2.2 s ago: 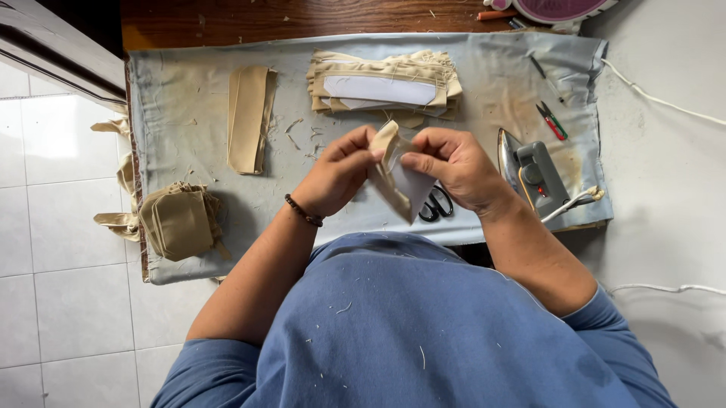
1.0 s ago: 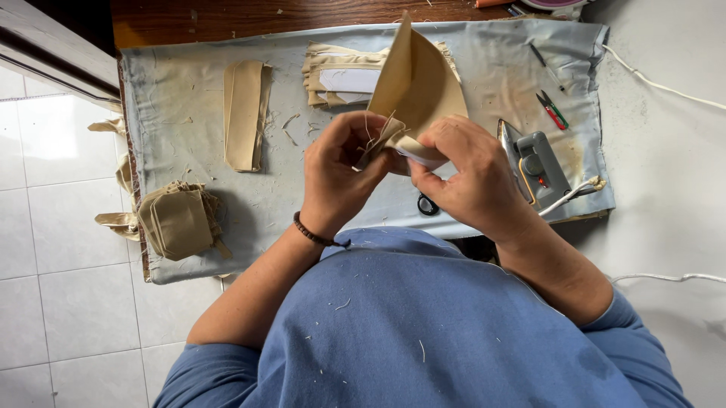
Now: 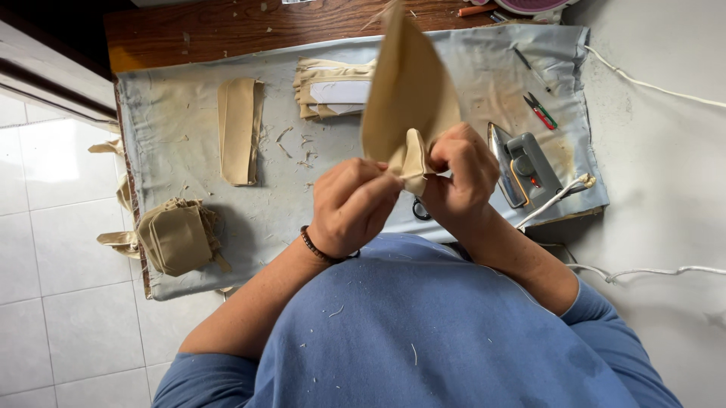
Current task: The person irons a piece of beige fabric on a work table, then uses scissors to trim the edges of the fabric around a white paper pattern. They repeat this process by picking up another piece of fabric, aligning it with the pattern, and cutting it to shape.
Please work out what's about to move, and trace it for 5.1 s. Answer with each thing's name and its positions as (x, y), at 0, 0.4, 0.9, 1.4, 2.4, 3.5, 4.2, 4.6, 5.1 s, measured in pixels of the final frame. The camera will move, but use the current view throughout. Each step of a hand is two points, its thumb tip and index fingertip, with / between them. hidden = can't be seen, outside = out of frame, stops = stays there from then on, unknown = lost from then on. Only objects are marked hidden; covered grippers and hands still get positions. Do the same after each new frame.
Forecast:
beige fabric cuff piece: (408, 102) (418, 153) (440, 133) (379, 170) (410, 122) (365, 159) (368, 171) (379, 184) (388, 171)
left hand: (397, 177)/(404, 181) (407, 183)/(401, 182) (368, 191)/(382, 166) (373, 140)/(350, 106) (380, 138)/(373, 116) (372, 132)/(373, 114) (356, 155)/(371, 137) (360, 144)/(365, 145) (370, 140)/(372, 143)
right hand: (403, 160)/(436, 168) (413, 146)/(438, 127) (498, 90)/(493, 73) (408, 129)/(380, 129) (381, 157)/(390, 154) (396, 132)/(388, 119) (380, 140)/(382, 140) (376, 146)/(373, 145) (394, 134)/(394, 146)

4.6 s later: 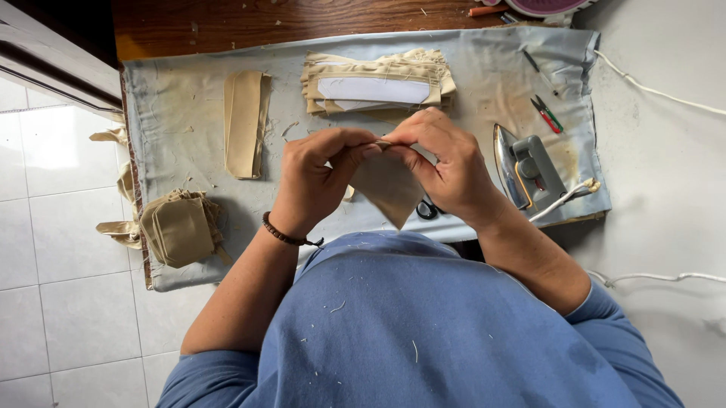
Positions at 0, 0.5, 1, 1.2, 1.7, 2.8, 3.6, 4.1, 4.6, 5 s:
beige fabric cuff piece: (388, 181) (397, 169) (394, 182) (406, 158) (405, 140) (292, 128) (232, 108) (234, 120) stops
left hand: (372, 141)/(377, 141) (383, 136)/(384, 140) (399, 159)/(395, 158) (383, 186)/(377, 154) (322, 140)/(325, 145) (248, 168)/(243, 160) (260, 152)/(252, 145) (397, 90)/(396, 77) (415, 110)/(412, 103) (420, 73)/(420, 77)
right hand: (389, 143)/(386, 142) (407, 131)/(405, 144) (419, 136)/(418, 135) (458, 107)/(454, 112) (484, 114)/(488, 112) (350, 90)/(350, 68) (424, 199)/(424, 187) (429, 217)/(435, 199) (422, 185)/(434, 177) (401, 110)/(399, 114)

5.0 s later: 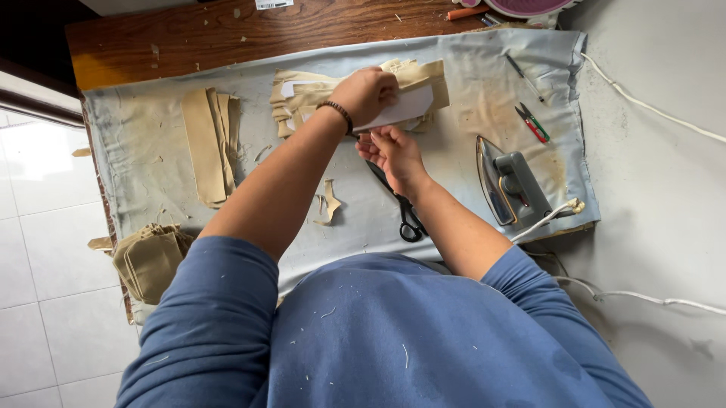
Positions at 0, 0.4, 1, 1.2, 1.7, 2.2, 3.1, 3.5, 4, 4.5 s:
stack of beige fabric pieces with white patterns: (357, 102) (355, 98) (333, 118) (338, 120) (326, 101) (354, 139) (357, 129) stops
beige fabric cuff piece: hidden hidden (317, 25) (317, 25) (317, 25) (317, 25) (262, 48) (255, 147) (301, 202) (327, 219)
wrinkled beige fabric strip: hidden hidden hidden hidden hidden (329, 110) (283, 79) (310, 94) stops
left hand: (392, 93)/(393, 97) (359, 98)/(341, 81) (341, 110)/(322, 130) (335, 119)/(317, 135) (345, 116)/(322, 107) (355, 173)/(354, 164) (320, 142)/(360, 158) (287, 127)/(287, 101) (258, 163)/(261, 155) (358, 223)/(332, 176)
right hand: (374, 133)/(372, 137) (372, 141)/(380, 142) (330, 115)/(356, 102) (353, 130)/(381, 128) (347, 130)/(357, 109) (377, 139)/(372, 100) (339, 76)/(336, 70) (364, 162)/(356, 123) (406, 156)/(405, 153) (371, 176)/(374, 170)

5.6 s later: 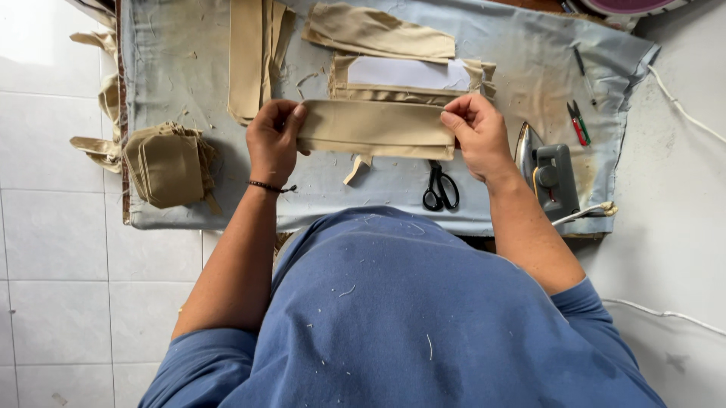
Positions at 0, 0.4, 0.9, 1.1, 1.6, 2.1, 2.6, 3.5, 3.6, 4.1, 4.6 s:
large black scissors: (438, 179) (438, 179) (438, 179) (438, 179) (438, 179) (430, 169) (490, 141) (619, 80) (613, 86) (570, 68) (592, 49)
beige fabric cuff piece: (377, 128) (376, 125) (241, 62) (235, 55) stops
wrinkled beige fabric strip: (380, 33) (380, 33) (380, 33) (380, 33) (380, 33) (380, 33) (354, 4) (405, 146) stops
beige fabric piece with white pattern: hidden hidden hidden hidden hidden hidden (445, 26) (437, 114) (417, 103) (424, 101) (420, 86)
left hand: (300, 105)/(298, 105) (293, 114)/(292, 113) (239, 112)/(222, 115) (261, 95)/(241, 83) (419, 59)/(421, 53) (421, 57)/(420, 61) (440, 24)/(438, 20) (367, 93)/(360, 82) (330, 56)/(327, 54) (437, 94)/(434, 71) (422, 80)/(415, 33)
right hand: (446, 110)/(450, 106) (442, 105)/(457, 85) (443, 120)/(444, 109) (434, 135)/(434, 127) (433, 198)/(439, 187) (431, 209)/(438, 190) (452, 179)/(472, 168) (527, 109)/(553, 116) (517, 113)/(543, 122) (477, 102)/(503, 106) (506, 89)/(524, 101)

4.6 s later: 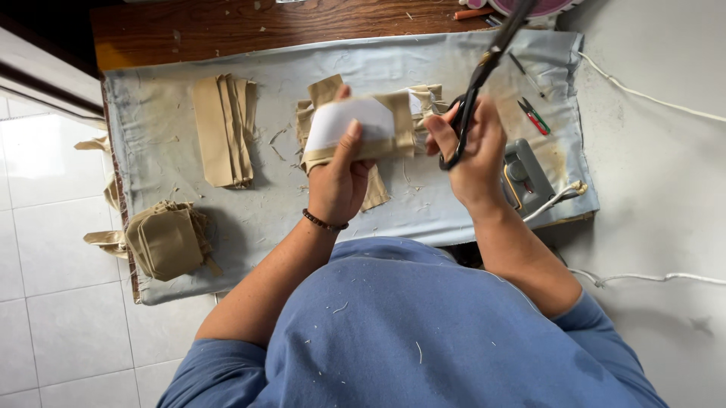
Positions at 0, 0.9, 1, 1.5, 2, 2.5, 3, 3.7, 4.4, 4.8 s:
large black scissors: (483, 68) (392, 170) (392, 169) (389, 173) (392, 174) (395, 169) (398, 169) (417, 173) stops
beige fabric piece with white pattern: (357, 128) (305, 118) (307, 119) (303, 120) (309, 124) (318, 128) (317, 130) (321, 134) stops
left hand: (355, 123)/(343, 87) (333, 121)/(321, 105) (333, 121)/(321, 106) (327, 121)/(316, 109) (338, 130)/(327, 114) (351, 136)/(339, 118) (349, 135)/(338, 117) (348, 154)/(340, 128) (350, 158)/(341, 127) (354, 162)/(345, 131)
right hand: (427, 114)/(447, 120) (387, 211)/(405, 215) (388, 210)/(407, 215) (388, 213)/(405, 219) (389, 214)/(406, 222) (390, 210)/(406, 220) (392, 213)/(407, 220) (416, 219)/(433, 218) (418, 215)/(437, 221) (417, 216)/(435, 224)

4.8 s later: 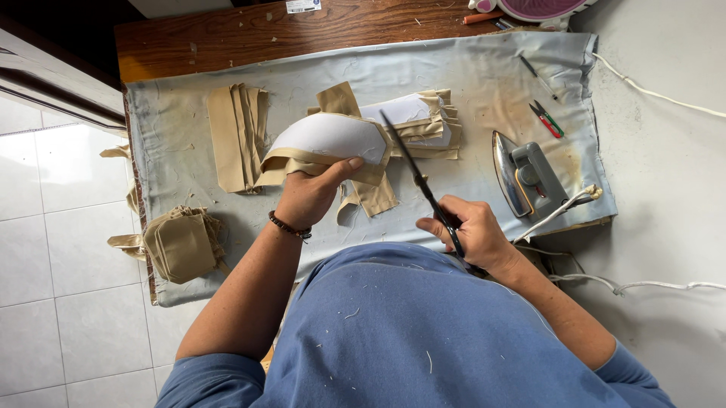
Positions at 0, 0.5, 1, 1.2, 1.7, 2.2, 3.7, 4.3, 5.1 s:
large black scissors: (422, 184) (475, 136) (429, 176) (420, 185) (420, 187) (420, 192) (439, 197) (437, 199) (431, 204)
beige fabric piece with white pattern: (327, 144) (338, 150) (345, 159) (350, 165) (354, 165) (355, 169) (364, 189) (361, 186) (367, 192)
left hand: (358, 169)/(349, 137) (310, 132)/(310, 125) (354, 138)/(338, 133) (369, 144)/(350, 135) (377, 143)/(359, 135) (378, 146)/(362, 138) (392, 177)/(369, 151) (369, 161)/(363, 161) (379, 175)/(378, 176)
right hand: (421, 222)/(440, 230) (412, 183)/(437, 183) (422, 220)/(435, 215) (419, 227)/(437, 221) (421, 225)/(441, 226) (423, 228)/(444, 231) (453, 233)/(473, 229) (452, 234)/(475, 232) (443, 238)/(467, 235)

